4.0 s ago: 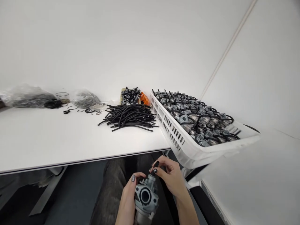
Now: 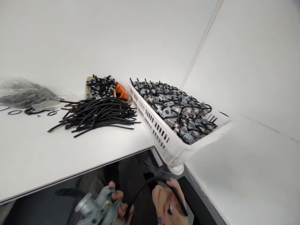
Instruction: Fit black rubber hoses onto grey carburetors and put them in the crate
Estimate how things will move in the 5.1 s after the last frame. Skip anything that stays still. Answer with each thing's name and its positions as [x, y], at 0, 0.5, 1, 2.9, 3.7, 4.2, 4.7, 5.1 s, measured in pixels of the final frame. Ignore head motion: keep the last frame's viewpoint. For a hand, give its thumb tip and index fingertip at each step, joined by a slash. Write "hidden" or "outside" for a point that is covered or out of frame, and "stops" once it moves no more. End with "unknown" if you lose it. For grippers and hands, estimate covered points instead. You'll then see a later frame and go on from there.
grey metal carburetor: hidden [99, 217] [84, 215] hidden [108, 218] [117, 221] outside [108, 210]
black rubber hose: [157, 179] [152, 193] [150, 204] [135, 214] [133, 169] [119, 159] [80, 221] outside
right hand: [170, 198]/[164, 181] [130, 204]/[127, 200] [136, 201]/[136, 211] [104, 221]/[110, 224] [113, 188]/[112, 182] [110, 187]/[113, 181] unknown

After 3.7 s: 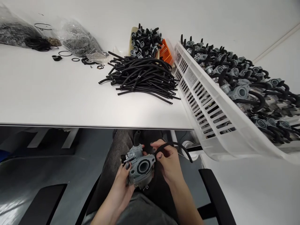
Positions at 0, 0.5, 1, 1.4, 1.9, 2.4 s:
grey metal carburetor: [140, 169] [150, 177] [150, 182] [142, 164] [125, 160] [123, 156]
black rubber hose: [174, 144] [156, 128] [121, 161] [128, 188] [137, 175] [137, 170]
left hand: [131, 160]/[133, 151] [143, 165]/[142, 155] [133, 152]/[143, 152] [135, 152]/[137, 144] [130, 156]/[117, 147] [126, 154]/[117, 145]
right hand: [154, 153]/[150, 145] [147, 148]/[148, 144] unknown

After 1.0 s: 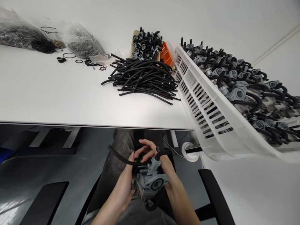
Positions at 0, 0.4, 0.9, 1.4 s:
grey metal carburetor: [150, 180] [142, 162] [126, 157] [125, 154]
black rubber hose: [122, 159] [129, 184] [138, 172] [138, 168]
left hand: [134, 150]/[143, 151] [136, 150]/[138, 143] [132, 154]/[119, 145] [127, 151]/[118, 143]

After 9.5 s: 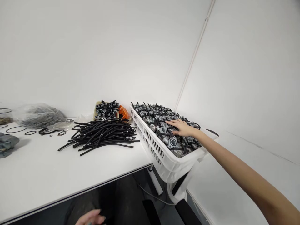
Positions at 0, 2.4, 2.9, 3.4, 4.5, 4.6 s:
grey metal carburetor: [7, 144] [7, 144] [7, 144] [7, 144] [21, 159] [47, 163]
right hand: [172, 132]/[165, 121] [171, 127]/[166, 124] [181, 123]/[179, 118] [133, 209]/[135, 217] [130, 168]/[128, 172] [127, 169]/[125, 174]

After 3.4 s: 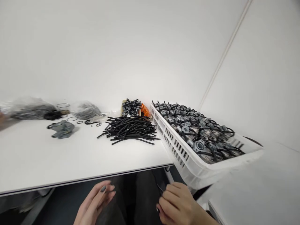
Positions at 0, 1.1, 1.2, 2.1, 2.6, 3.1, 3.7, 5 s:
grey metal carburetor: [62, 129] [77, 140] [92, 145] [133, 151] [132, 150] [133, 150] [133, 146] [131, 149]
left hand: [102, 188]/[107, 183] [74, 131]/[68, 141] [90, 134]/[83, 144] [139, 144]/[129, 144] [122, 113]/[121, 109] [125, 110]/[124, 106] [144, 152]/[147, 147] [135, 150]/[124, 137]
right hand: [158, 201]/[160, 208] [153, 163]/[152, 166] [151, 163]/[149, 167] [138, 158]/[135, 148] [140, 155]/[136, 148] [140, 155]/[137, 147] [148, 155]/[143, 149] [143, 153]/[145, 138]

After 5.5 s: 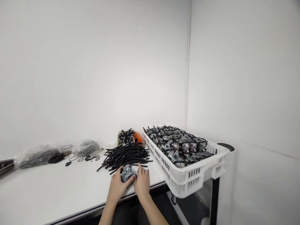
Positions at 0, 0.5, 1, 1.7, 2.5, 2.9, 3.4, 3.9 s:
metal carburetor cap with black rubber tip: hidden [137, 173] [141, 164] [137, 166] [139, 168] stops
left hand: [132, 174]/[124, 166] [132, 175]/[124, 166] [132, 175]/[126, 168] [132, 178]/[125, 165] [134, 179]/[126, 162] [135, 178]/[127, 162] [137, 178]/[129, 159] [134, 179]/[128, 167]
right hand: [138, 176]/[139, 163] [139, 175]/[137, 167] [141, 164]/[140, 162] [135, 166]/[135, 163] [137, 168]/[138, 164] [138, 167]/[139, 163] stops

